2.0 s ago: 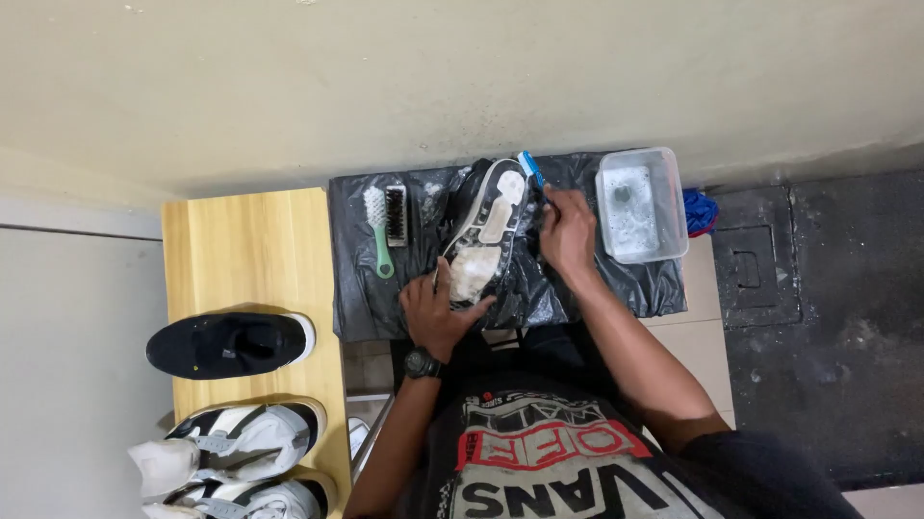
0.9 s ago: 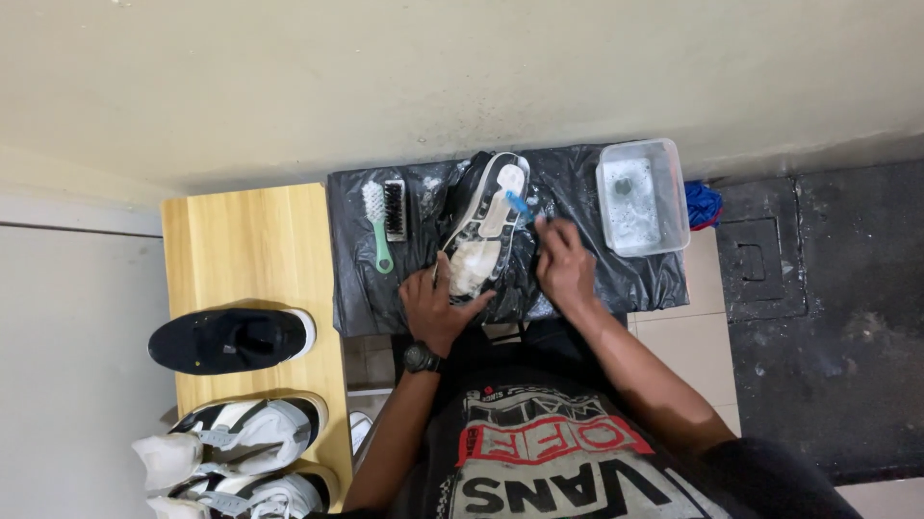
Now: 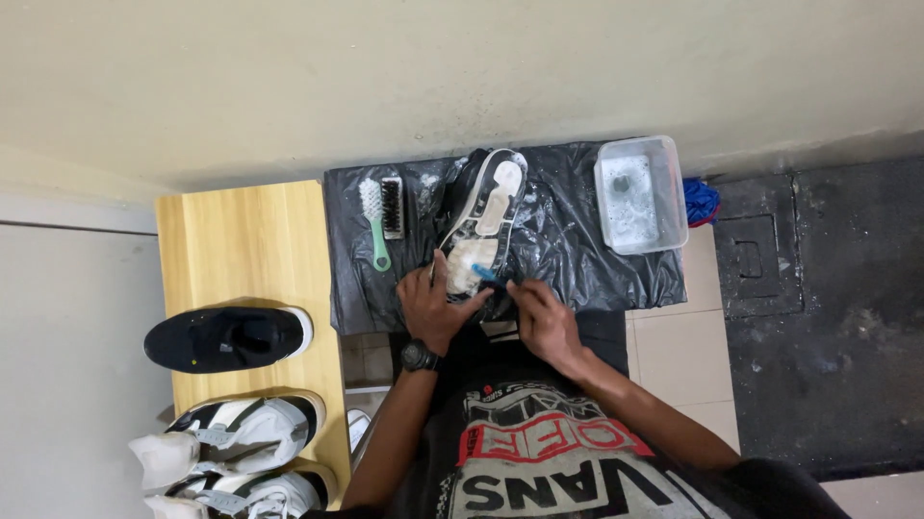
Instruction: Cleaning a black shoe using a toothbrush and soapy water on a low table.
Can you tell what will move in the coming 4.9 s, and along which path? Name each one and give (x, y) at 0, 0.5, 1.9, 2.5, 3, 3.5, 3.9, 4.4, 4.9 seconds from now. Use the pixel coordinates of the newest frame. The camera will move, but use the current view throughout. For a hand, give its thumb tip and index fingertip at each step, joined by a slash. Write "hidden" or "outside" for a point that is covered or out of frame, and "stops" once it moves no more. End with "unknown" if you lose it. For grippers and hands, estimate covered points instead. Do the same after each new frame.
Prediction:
blue toothbrush: (492, 278) (524, 186) (517, 203) (517, 224) (522, 170) (504, 216) (519, 161) (490, 212) (460, 274)
right hand: (521, 299)/(507, 290) (547, 222)/(534, 204) (542, 234)/(529, 219) (539, 251)/(528, 239) (541, 200)/(530, 184) (528, 237)/(515, 228) (538, 192)/(525, 177) (514, 235)/(500, 226) (495, 296)/(477, 288)

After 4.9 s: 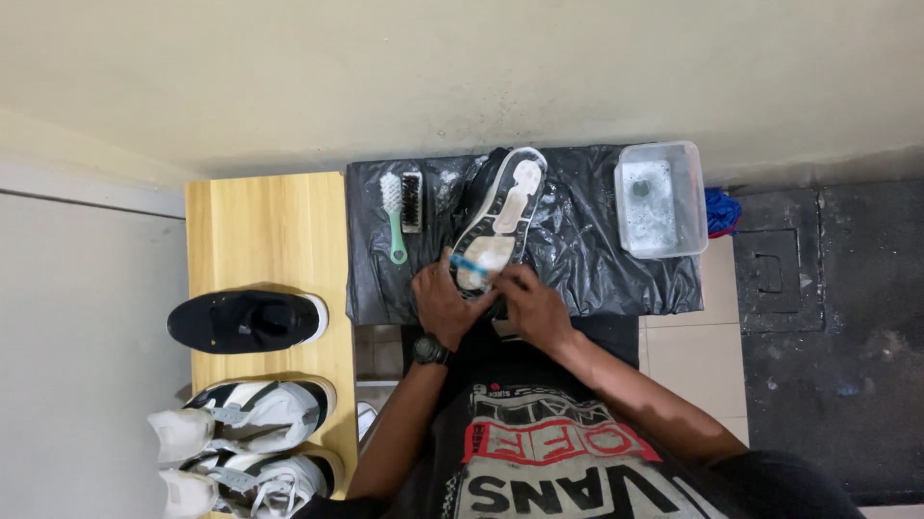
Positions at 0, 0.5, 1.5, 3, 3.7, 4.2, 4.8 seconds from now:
blue toothbrush: (475, 268) (500, 234) (505, 235) (513, 272) (532, 259) (506, 279) (531, 232)
left hand: (496, 286)/(444, 249) (490, 293)/(446, 248) (491, 292)/(449, 247) (494, 291)/(463, 250) (489, 288)/(456, 248) (493, 285)/(445, 242) (495, 288)/(449, 242)
right hand: (508, 292)/(491, 283) (518, 262)/(508, 248) (528, 260)/(518, 259) (533, 296)/(522, 286) (558, 288)/(544, 274) (536, 304)/(519, 292) (555, 259)/(544, 245)

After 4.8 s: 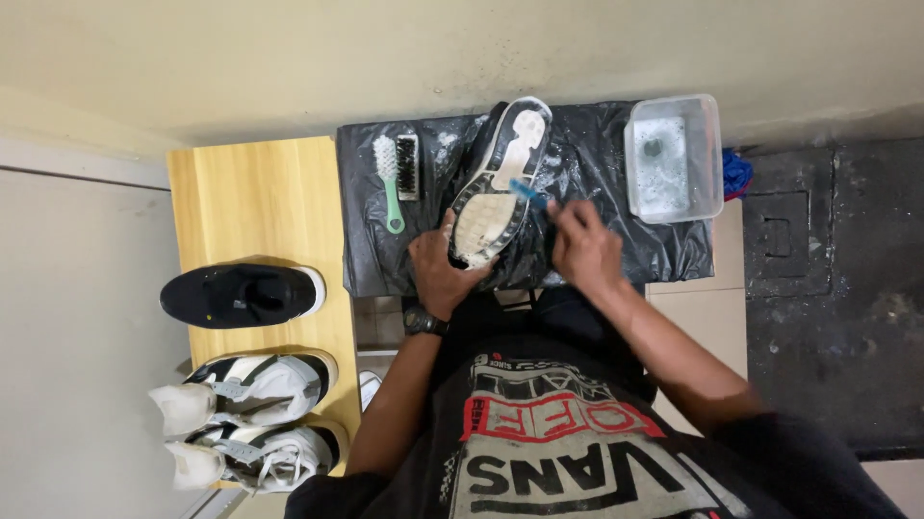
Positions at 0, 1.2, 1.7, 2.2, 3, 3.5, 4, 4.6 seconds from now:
black sneaker with soapy white sole: (498, 182) (493, 178) (492, 176) (489, 175) (482, 171) (478, 169) stops
blue toothbrush: (533, 196) (527, 210) (524, 209) (514, 241) (504, 216) (526, 172) (556, 159) (564, 162)
left hand: (495, 256)/(446, 208) (489, 251)/(438, 207) (491, 252)/(435, 207) (490, 250)/(434, 208) (482, 246)/(430, 210) (472, 237)/(422, 199) (453, 229)/(413, 199) (423, 227)/(405, 194)
right hand: (559, 225)/(546, 210) (555, 239)/(542, 227) (546, 237)/(538, 237) (517, 257)/(517, 242) (518, 231)/(517, 222) (533, 199)/(532, 185) (563, 196)/(565, 170) (570, 205)/(575, 174)

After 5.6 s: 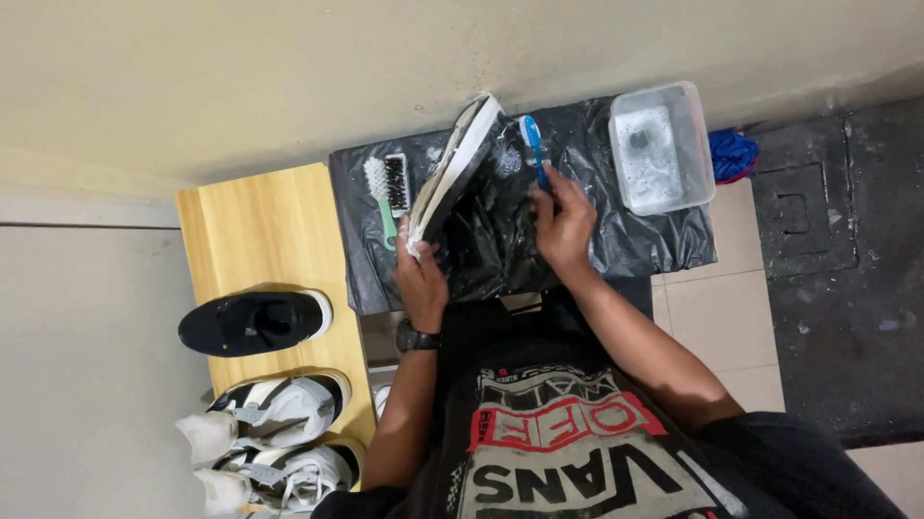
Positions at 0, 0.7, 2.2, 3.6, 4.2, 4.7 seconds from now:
blue toothbrush: (537, 148) (501, 176) (643, 141) (642, 169) (672, 141) (648, 200)
left hand: (420, 241)/(408, 212) (451, 237)/(405, 224) (440, 225)/(410, 192) (491, 174)/(493, 113) (466, 163)/(490, 112) (476, 173)/(490, 117)
right hand: (540, 191)/(544, 166) (515, 209)/(516, 189) (661, 168)/(654, 166) (664, 183)/(668, 180) (689, 153)/(695, 165) (685, 224)/(672, 218)

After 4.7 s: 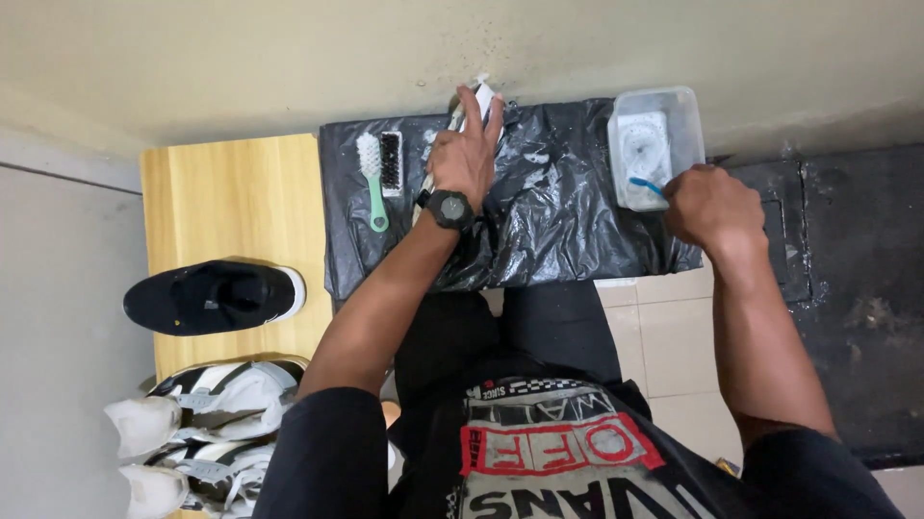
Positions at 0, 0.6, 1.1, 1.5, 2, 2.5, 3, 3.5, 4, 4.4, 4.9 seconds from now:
blue toothbrush: (650, 187) (649, 131) (671, 174) (638, 162) (651, 133) (669, 171) (634, 159) (662, 132) (674, 175) (643, 175) (668, 146)
right hand: (686, 211)/(671, 209) (677, 154)/(659, 142) (704, 188)/(700, 194) (669, 180)/(647, 171) (672, 153)/(662, 150) (698, 184)/(698, 193) (673, 195)/(649, 167) (689, 164)/(674, 164) (708, 196)/(705, 207) (670, 193)/(678, 189) (683, 163)/(696, 150)

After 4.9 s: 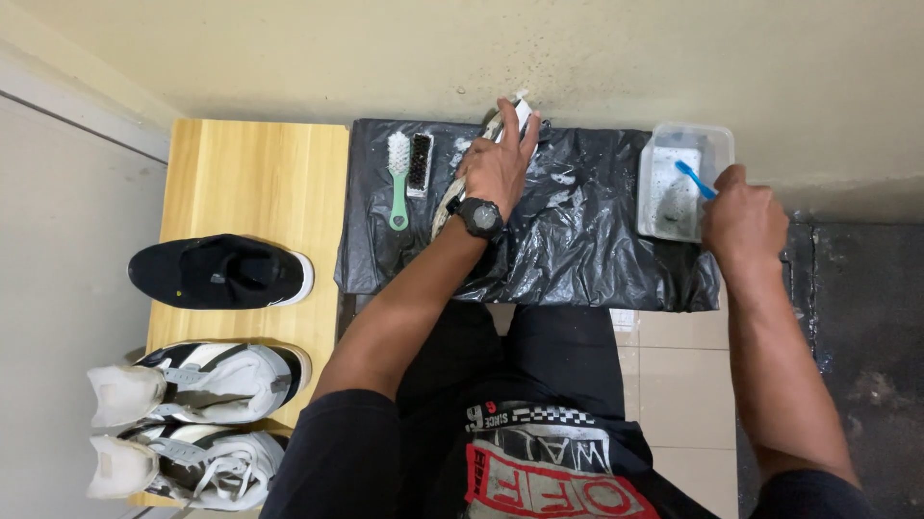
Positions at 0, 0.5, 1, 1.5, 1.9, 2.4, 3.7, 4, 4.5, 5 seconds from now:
blue toothbrush: (697, 182) (683, 214) (670, 180) (702, 197) (672, 215) (691, 172) (704, 177) (677, 172) (676, 228) (702, 191)
right hand: (711, 200)/(725, 189) (714, 232)/(701, 239) (695, 204)/(682, 188) (729, 222)/(715, 217) (706, 231)/(685, 227) (716, 207)/(703, 200) (724, 200)/(716, 198) (696, 194)/(686, 184) (716, 252)/(696, 242) (723, 210)/(714, 209)

